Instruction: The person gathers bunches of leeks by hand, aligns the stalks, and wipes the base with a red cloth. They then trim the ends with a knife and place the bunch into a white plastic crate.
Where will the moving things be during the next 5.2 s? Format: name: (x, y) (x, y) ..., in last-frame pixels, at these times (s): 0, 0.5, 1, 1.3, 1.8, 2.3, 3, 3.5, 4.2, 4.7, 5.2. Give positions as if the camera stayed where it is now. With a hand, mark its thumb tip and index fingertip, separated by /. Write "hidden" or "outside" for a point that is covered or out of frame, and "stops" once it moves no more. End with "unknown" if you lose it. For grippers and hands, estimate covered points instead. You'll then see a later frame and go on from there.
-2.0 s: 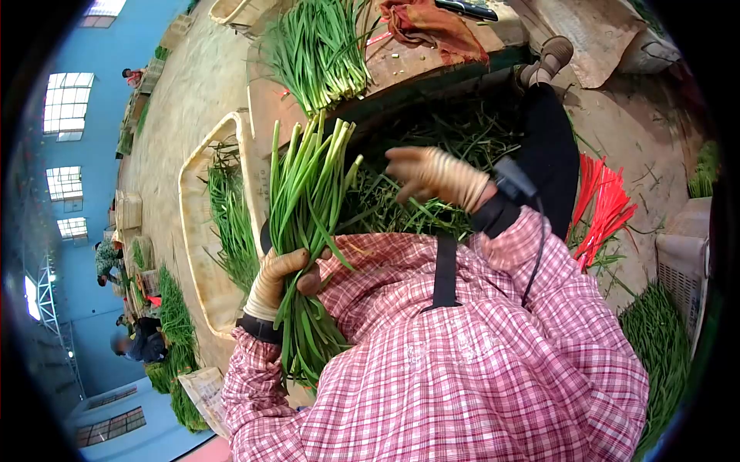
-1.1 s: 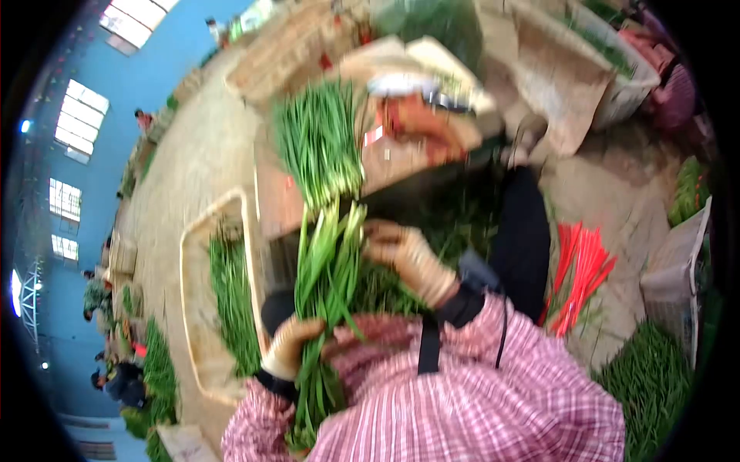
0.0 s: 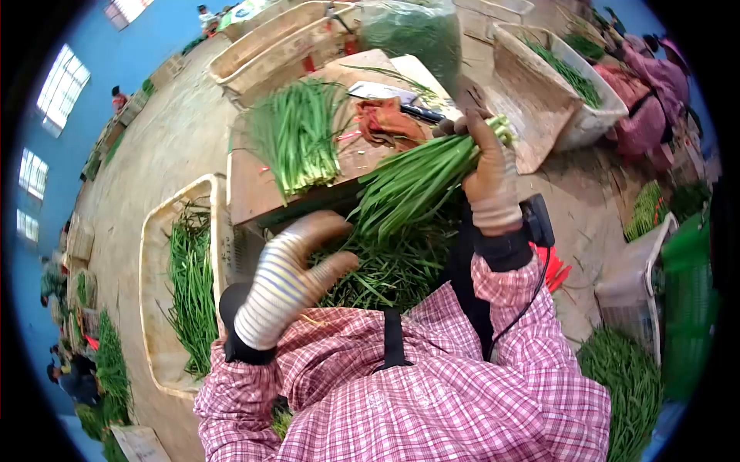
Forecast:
bunch of green leeks: (422, 176) (270, 229) (161, 108) (171, 113) (162, 207) (218, 239) (251, 242) (233, 238) (242, 216) (258, 212) (267, 227)
left hand: (357, 267)/(348, 228) (260, 219)/(306, 188) (234, 166)/(215, 146) (216, 166)/(209, 152) (179, 196)/(185, 188) (221, 225)/(222, 215) (248, 226)/(262, 218) (249, 224)/(259, 222) (266, 208)/(276, 208) (297, 236)/(309, 226) (314, 249)/(310, 238)
right hand: (476, 118)/(468, 119) (362, 296)/(349, 242) (180, 160)/(179, 102) (185, 157)/(191, 111) (228, 126)/(244, 102) (286, 237)/(288, 187) (313, 230)/(304, 215) (323, 270)/(320, 194) (309, 266)/(316, 226) (302, 272)/(304, 265) (276, 227)/(286, 216)

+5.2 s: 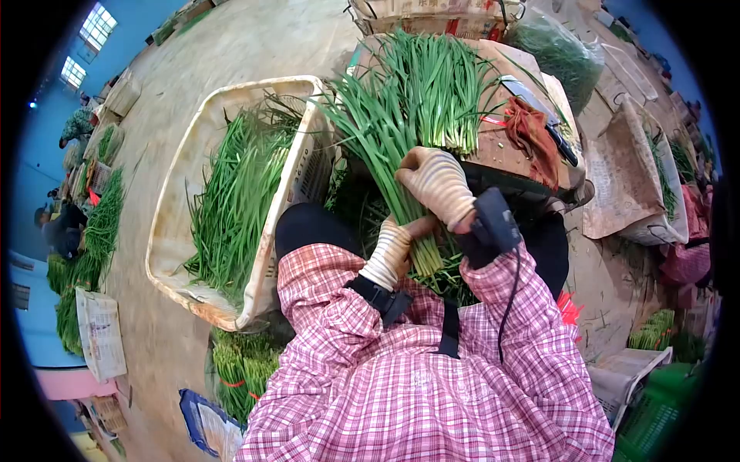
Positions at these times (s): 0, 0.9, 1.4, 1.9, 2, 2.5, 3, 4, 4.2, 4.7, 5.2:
bunch of green leeks: (387, 167) (370, 191) (335, 196) (402, 159) (402, 156) (394, 170) (387, 173) (286, 70) (362, 117) (468, 35) (467, 81)
left hand: (431, 217)/(427, 203) (403, 262)/(404, 245) (355, 262)/(363, 244) (435, 208)/(410, 183) (425, 209)/(411, 188) (415, 193)/(425, 190) (404, 182)/(412, 180) (352, 93)/(353, 88) (394, 129)/(407, 127) (454, 14)/(454, 39) (439, 44)/(418, 43)
right hand: (399, 173)/(411, 167) (389, 123)/(399, 120) (449, 148)/(446, 149) (413, 241)/(411, 240) (418, 243)/(417, 244) (436, 234)/(436, 233) (488, 228)/(491, 219) (396, 123)/(415, 99) (400, 203)/(416, 159) (463, 77)/(459, 84) (458, 103)/(459, 106)

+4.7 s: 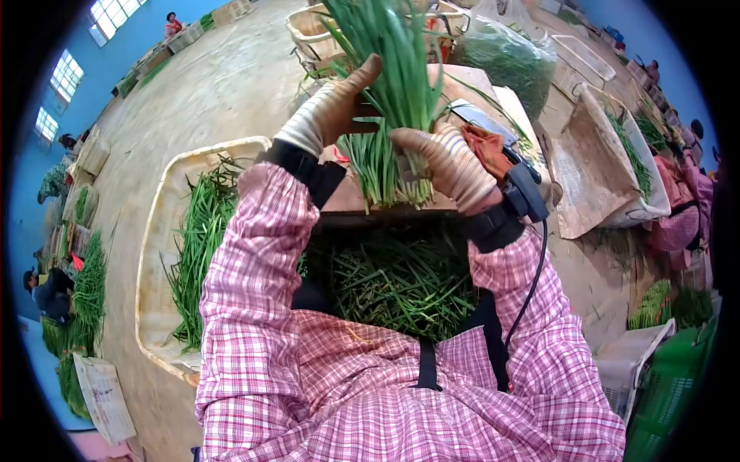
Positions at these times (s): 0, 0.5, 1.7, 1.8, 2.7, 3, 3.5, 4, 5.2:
bunch of green leeks: (399, 81) (410, 125) hidden hidden hidden hidden hidden hidden hidden
large pile of trimmed leeks: (370, 159) (370, 159) (370, 159) (382, 130) (389, 137) stops
red plastic tie strip: hidden hidden (442, 152) (446, 156) (451, 160) (460, 163) (465, 160) (462, 158) (461, 138)
left hand: (378, 62)/(387, 85) (376, 88)/(358, 88) (334, 154)/(325, 163) (346, 162)/(331, 171) (344, 148)/(342, 151) (351, 159)/(351, 159) (353, 158)/(352, 159) (351, 157)/(352, 158) (353, 144)/(357, 147)
right hand: (397, 134)/(397, 138) (401, 154)/(404, 156) (445, 150)/(448, 149) (457, 145)/(459, 144) (460, 157)/(458, 151) (471, 155)/(479, 153) (480, 134)/(492, 138) (475, 147)/(481, 131) (466, 124)/(467, 116)

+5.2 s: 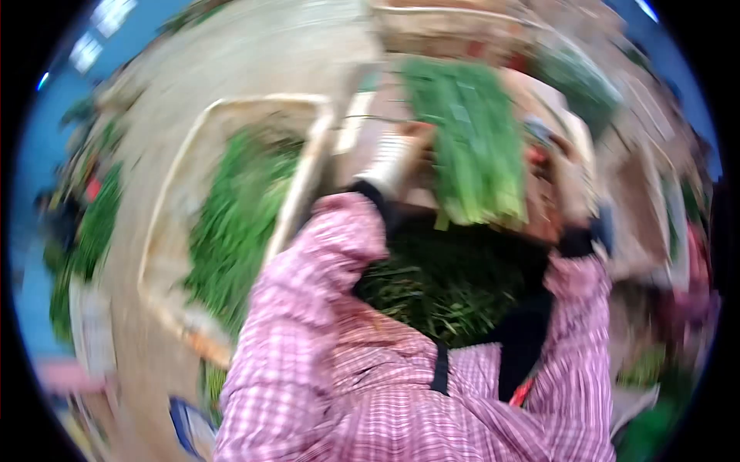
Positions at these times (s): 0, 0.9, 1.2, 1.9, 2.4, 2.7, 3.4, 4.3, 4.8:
bunch of green leeks: hidden hidden (245, 232) (229, 246) (147, 251) (353, 332) (416, 334) (435, 331) (422, 339)
left hand: (431, 128)/(433, 133) (280, 213)/(277, 193) (246, 206)/(238, 192) (209, 232)/(260, 242) (131, 122)/(155, 94) (373, 359)/(375, 264) (414, 366)/(423, 310) (435, 364)/(432, 331) (373, 353)/(440, 336)
right hand: (545, 142)/(545, 133) (405, 229)/(395, 217) (325, 223)/(324, 206) (197, 177)/(204, 183) (136, 105)/(157, 105) (432, 219)/(408, 231) (513, 286)/(510, 259) (497, 311)/(483, 300) (495, 302)/(486, 293)

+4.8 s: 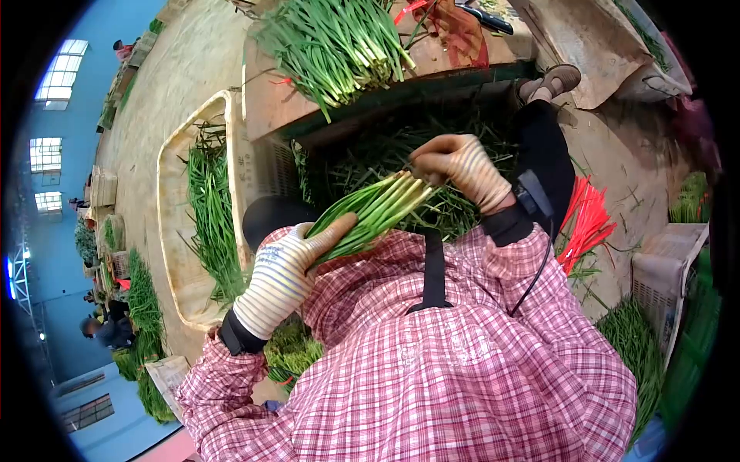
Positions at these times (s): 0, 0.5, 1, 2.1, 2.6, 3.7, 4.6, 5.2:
bunch of green leeks: (347, 229) (325, 214) (338, 198) (349, 224) (357, 231) (363, 227) (360, 222) (333, 230)
red cloth: (456, 30) (445, 23) (502, 90) (417, 195) (423, 180) (412, 152) (408, 155) (469, 123)
left hand: (305, 260)/(352, 217) (295, 251)/(325, 207) (300, 235)/(341, 193) (330, 255)/(338, 210) (362, 251)/(366, 210) (355, 250)/(364, 214) (351, 240)/(358, 212) (329, 256)/(340, 230)
right hand: (418, 160)/(414, 156) (464, 40)/(481, 43) (515, 69)/(486, 52) (410, 165)/(395, 154) (412, 158)/(403, 149) (426, 147)/(400, 142) (414, 175)/(401, 166) (474, 98)/(454, 94)

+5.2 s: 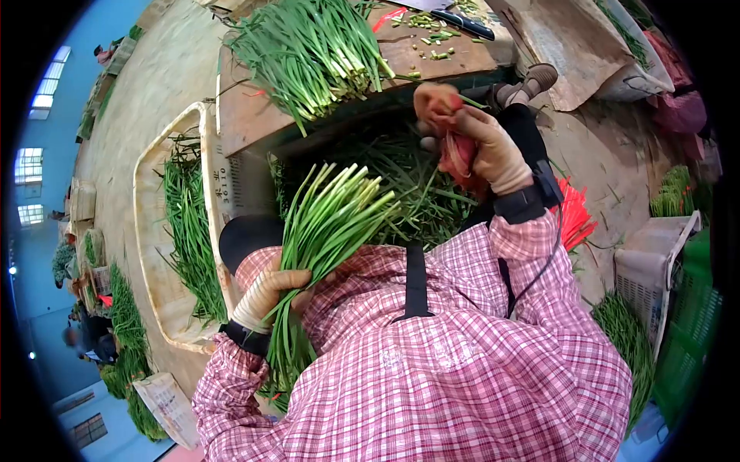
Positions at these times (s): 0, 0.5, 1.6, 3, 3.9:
bunch of green leeks: (312, 248) (316, 235) (321, 236) (346, 251) (290, 248)
red cloth: (449, 133) (428, 145) (464, 37) (435, 22) (435, 22)
left hand: (310, 276)/(319, 247) (319, 259)/(325, 233) (324, 264)/(325, 235) (348, 277)/(343, 226) (283, 280)/(290, 239)
right hand: (455, 109)/(434, 105) (428, 130)/(417, 122) (463, 1)/outside (378, 182)/(351, 162) (419, 173)/(431, 161)

